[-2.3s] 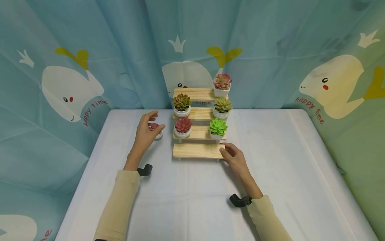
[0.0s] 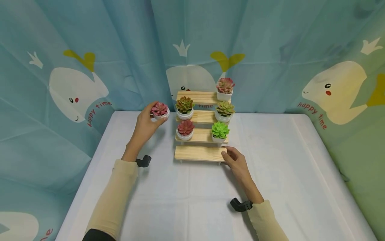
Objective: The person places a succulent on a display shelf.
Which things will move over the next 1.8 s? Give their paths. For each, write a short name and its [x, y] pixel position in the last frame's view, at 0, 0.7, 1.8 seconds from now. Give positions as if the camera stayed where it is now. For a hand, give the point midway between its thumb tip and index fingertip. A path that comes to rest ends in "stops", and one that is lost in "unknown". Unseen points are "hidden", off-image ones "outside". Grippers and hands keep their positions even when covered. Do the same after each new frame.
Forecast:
pink succulent in round white pot: [160, 110] [164, 95] [186, 86]
left hand: [161, 110] [166, 93] [187, 84]

